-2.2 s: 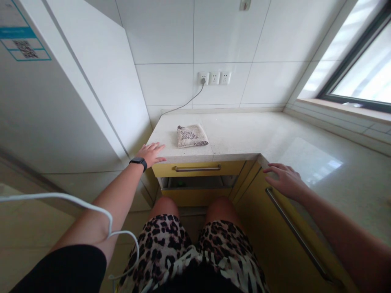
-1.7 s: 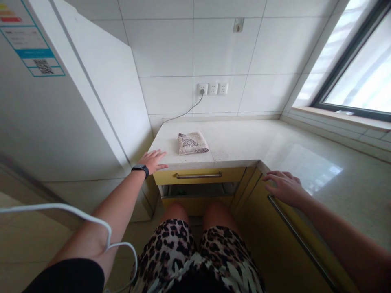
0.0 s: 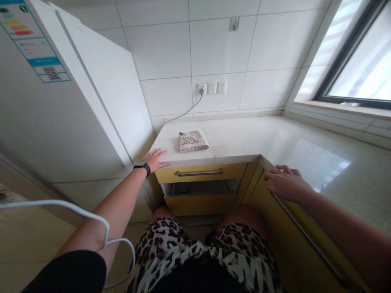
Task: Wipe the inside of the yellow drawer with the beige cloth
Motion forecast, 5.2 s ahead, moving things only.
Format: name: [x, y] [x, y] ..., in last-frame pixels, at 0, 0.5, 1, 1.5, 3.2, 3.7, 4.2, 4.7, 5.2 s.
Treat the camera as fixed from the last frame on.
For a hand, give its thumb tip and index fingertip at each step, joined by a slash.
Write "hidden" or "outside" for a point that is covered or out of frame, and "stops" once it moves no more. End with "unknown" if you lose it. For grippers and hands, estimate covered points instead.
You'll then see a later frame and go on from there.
beige patterned cloth: [193, 141] [193, 141] [193, 141] [193, 141] [192, 140] [192, 149] [173, 198] [173, 199] [172, 204]
yellow drawer with metal handle: [200, 173] [200, 173] [201, 173] [201, 176] [199, 211] [202, 207] [206, 209] stops
left hand: [169, 164]/[166, 151] [173, 164]/[163, 153] [195, 181]/[196, 172] [197, 186]/[196, 179] [194, 268]/[194, 263] [176, 234]/[181, 228] [176, 221]/[174, 220] [177, 221]/[174, 223] [180, 229]/[177, 233]

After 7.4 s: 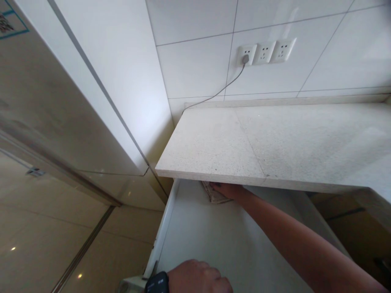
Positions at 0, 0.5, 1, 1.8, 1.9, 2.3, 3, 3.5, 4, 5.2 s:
beige patterned cloth: [218, 190] [212, 214] [213, 218] [211, 219] [210, 222] [210, 225] [210, 220] [200, 201] [194, 260] [206, 223]
yellow drawer with metal handle: [241, 247] [241, 256] stops
left hand: outside [188, 143]/[188, 140] [183, 150]/[178, 144] [185, 149]/[179, 143] [184, 150]/[180, 144] stops
right hand: [211, 185]/[210, 173] [210, 222]/[201, 200] [211, 224]/[202, 203] [210, 224]/[200, 204] [210, 227]/[200, 206] [209, 231]/[200, 209] [210, 223]/[201, 205] [191, 216]/[193, 188] outside/[178, 250] [204, 244]/[191, 215]

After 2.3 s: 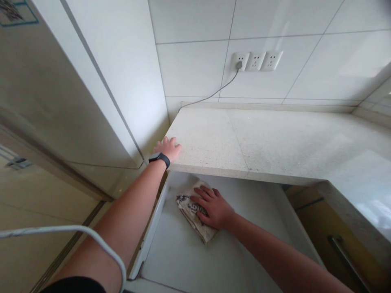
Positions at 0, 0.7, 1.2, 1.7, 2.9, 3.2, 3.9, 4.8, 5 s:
beige patterned cloth: [200, 212] [200, 208] [191, 192] [184, 239] [196, 210] [210, 184] [199, 245] [185, 255] [187, 252]
left hand: [179, 144]/[176, 139] [177, 145]/[176, 140] [177, 144]/[176, 140] [177, 144]/[175, 139] [177, 144]/[175, 139] [177, 144]/[175, 139] [176, 144]/[174, 140] [175, 144]/[175, 143] [182, 150]/[183, 144]
right hand: [198, 216]/[191, 198] [200, 210]/[193, 194] [183, 205]/[186, 180] [189, 265]/[170, 231] [194, 228]/[183, 203] [202, 188]/[203, 174] [205, 273]/[186, 239] outside/[172, 263] outside/[173, 262]

